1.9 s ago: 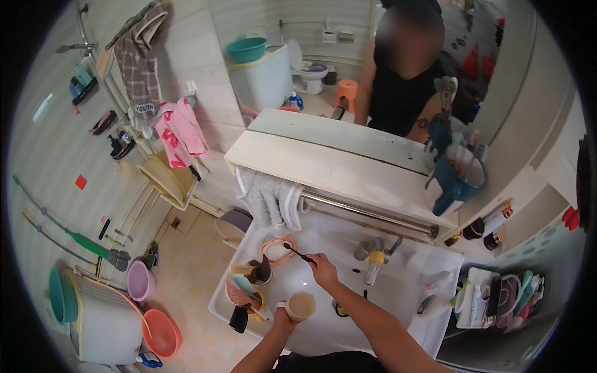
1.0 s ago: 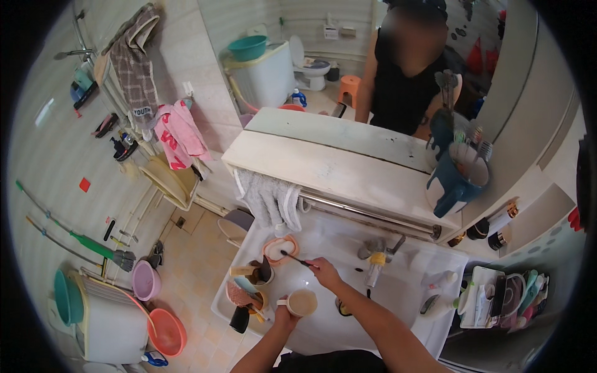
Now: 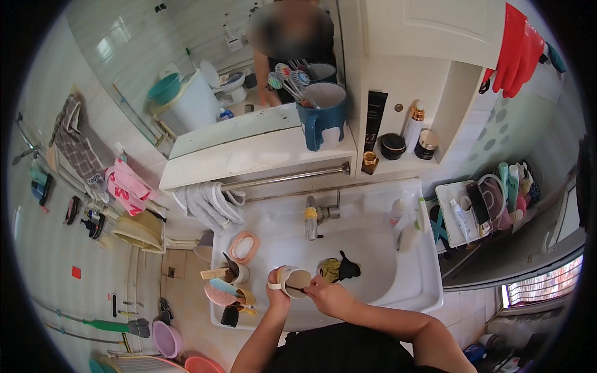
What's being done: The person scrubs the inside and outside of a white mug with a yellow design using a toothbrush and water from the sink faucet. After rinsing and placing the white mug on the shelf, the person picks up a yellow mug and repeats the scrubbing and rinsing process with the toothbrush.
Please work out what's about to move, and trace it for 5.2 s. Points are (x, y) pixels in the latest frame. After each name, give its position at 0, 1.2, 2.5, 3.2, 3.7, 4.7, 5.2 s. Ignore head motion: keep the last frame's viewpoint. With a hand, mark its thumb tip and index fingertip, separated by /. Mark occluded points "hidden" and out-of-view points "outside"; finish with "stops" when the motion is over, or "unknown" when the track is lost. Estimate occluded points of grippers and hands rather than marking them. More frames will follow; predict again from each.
white and yellow mug: (294, 282) (282, 281) (270, 271) (275, 271) (269, 268) (282, 260) (289, 277)
black toothbrush: (301, 290) (298, 294) (295, 280) (296, 287) (303, 273) (318, 247) (315, 273)
left hand: (273, 270)/(284, 267) (259, 273)/(268, 267) (243, 265)/(251, 259) (254, 263)/(254, 258) (242, 262)/(246, 257) (260, 254)/(264, 254) (276, 258)/(279, 258)
right hand: (313, 295)/(309, 291) (310, 296)/(308, 293) (311, 290)/(306, 285) (305, 292)/(299, 284) (318, 284)/(312, 277) (343, 262)/(329, 250) (336, 275)/(325, 271)

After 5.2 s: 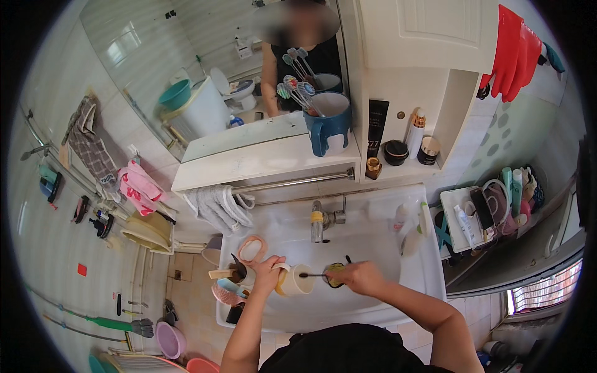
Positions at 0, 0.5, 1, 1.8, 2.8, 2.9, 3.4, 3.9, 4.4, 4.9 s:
white and yellow mug: (294, 280) (299, 292) (294, 293) (301, 277) (301, 274) (297, 273) (314, 273) (312, 280) (293, 268) (303, 267)
black toothbrush: (320, 275) (322, 276) (328, 280) (317, 285) (324, 265) (325, 266) (313, 255) (308, 266) (317, 262) (312, 274)
left hand: (282, 261)/(285, 262) (291, 272)/(295, 273) (287, 275)/(299, 269) (279, 267)/(287, 254) (275, 272)/(278, 253) (272, 272)/(272, 253) (304, 285)/(300, 259) (300, 276)/(306, 266) (276, 261)/(295, 259) (291, 268)/(285, 255)
right hand: (340, 278)/(329, 273) (350, 277)/(337, 274) (352, 278)/(339, 277) (335, 293)/(326, 284) (338, 278)/(334, 267) (339, 278)/(337, 267) (328, 272)/(323, 253) (326, 275)/(317, 261) (337, 278)/(329, 263) (326, 287)/(314, 269)

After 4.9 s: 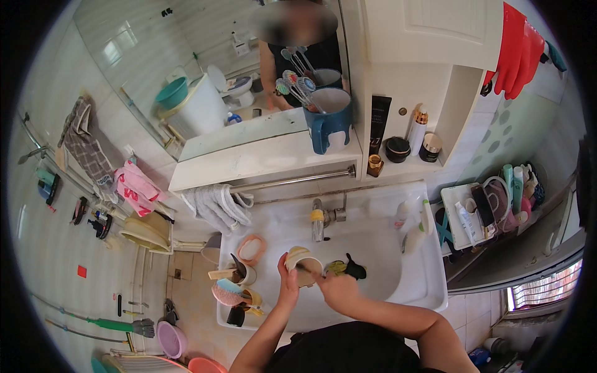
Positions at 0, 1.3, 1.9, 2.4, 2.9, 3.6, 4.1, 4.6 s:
white and yellow mug: (304, 267) (284, 257) (277, 255) (280, 259) (285, 260) (298, 265) (294, 261) (306, 267)
black toothbrush: (313, 273) (304, 279) (306, 280) (312, 268) (316, 266) (314, 264) (314, 279) (330, 272)
left hand: (291, 268)/(286, 254) (291, 268)/(259, 253) (286, 267)/(252, 253) (275, 265)/(261, 252) (296, 270)/(265, 252) (306, 287)/(276, 257) (303, 281)/(269, 254) (312, 286)/(286, 256)
right hand: (327, 287)/(315, 269) (325, 290)/(309, 275) (326, 293)/(312, 280) (335, 283)/(321, 270) (330, 283)/(324, 267) (332, 281)/(321, 269) (335, 290)/(324, 279) (344, 286)/(337, 271)

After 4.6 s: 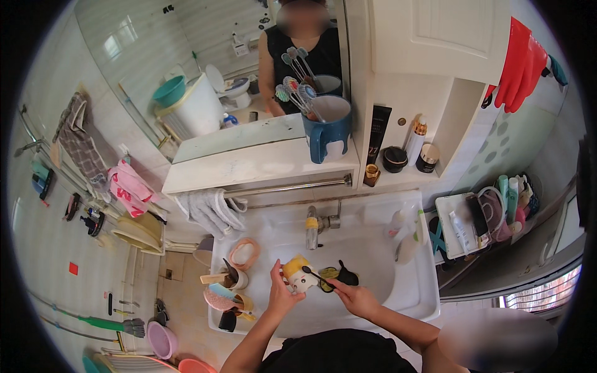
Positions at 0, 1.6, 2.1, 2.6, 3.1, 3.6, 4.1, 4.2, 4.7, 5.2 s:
white and yellow mug: (299, 274) (295, 233) (295, 226) (295, 226) (295, 226) (298, 233) (321, 271) (324, 274) (327, 267) (323, 268)
black toothbrush: (323, 279) (353, 267) (347, 271) (342, 253) (345, 225) (343, 242) (335, 258) (333, 255) (342, 251) (340, 251)
left hand: (305, 292)/(279, 262) (292, 243)/(291, 242) (292, 253)/(285, 252) (308, 257)/(305, 252) (312, 244)/(307, 242) (307, 248)/(310, 253) (312, 266)/(317, 277) (313, 268)/(317, 280) (328, 261)/(317, 256) (325, 249)/(325, 251)
right hand: (337, 293)/(330, 278) (354, 279)/(362, 278) (350, 282)/(359, 280) (355, 246)/(349, 237) (349, 217)/(342, 207) (354, 237)/(347, 223) (330, 264)/(336, 258) (325, 264)/(332, 259) (332, 256)/(330, 259) (333, 250)/(327, 260)

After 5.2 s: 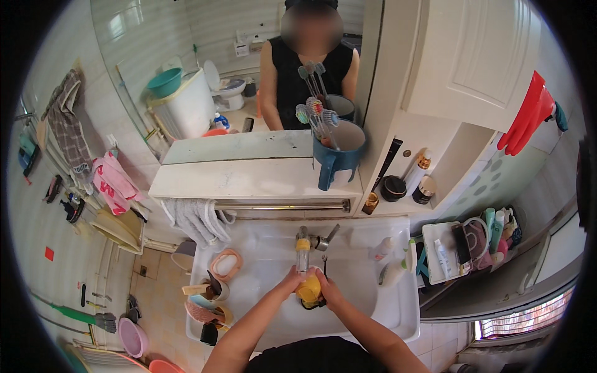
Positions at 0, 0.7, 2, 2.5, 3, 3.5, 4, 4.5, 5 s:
white and yellow mug: (309, 287) (301, 281) (298, 281) (309, 287) (301, 289) (302, 288) (296, 284) (308, 288) (309, 287)
black toothbrush: (325, 270) (322, 284) (313, 292) (324, 280) (314, 288) (313, 288) (331, 277) (330, 225) (327, 226)
left hand: (311, 269)/(310, 270) (290, 268)/(297, 275) (286, 272)/(305, 274) (296, 276)/(306, 276) (306, 297)/(296, 275) (306, 298)/(292, 270) (302, 296)/(286, 270) (310, 299)/(295, 272) (311, 299)/(297, 273)
right hand: (318, 270)/(311, 279) (323, 291)/(325, 286) (321, 299)/(322, 293) (329, 288)/(326, 286) (319, 294)/(318, 287) (320, 294)/(321, 290) (332, 283)/(337, 284) (327, 230)/(334, 236) (327, 232)/(332, 236)

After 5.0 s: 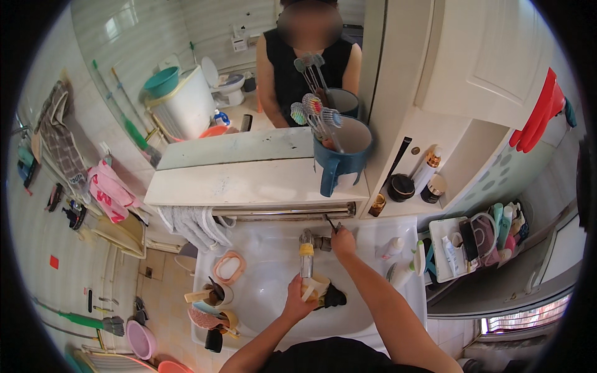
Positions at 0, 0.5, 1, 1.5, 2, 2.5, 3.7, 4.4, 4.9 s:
white and yellow mug: (314, 290) (311, 290) (310, 286) (312, 291) (308, 291) (304, 283) (307, 295) stops
black toothbrush: (332, 225) (332, 229) (318, 298) (326, 283) (325, 280) (327, 287) (309, 303) (321, 289) (319, 294)
right hand: (332, 231)/(338, 235) (331, 230)/(340, 232) (319, 298)/(322, 295) (326, 284)/(332, 283) (316, 287)/(315, 286) (324, 287)/(326, 281) (308, 301)/(306, 292) (335, 289)/(334, 282) (321, 300)/(323, 296)

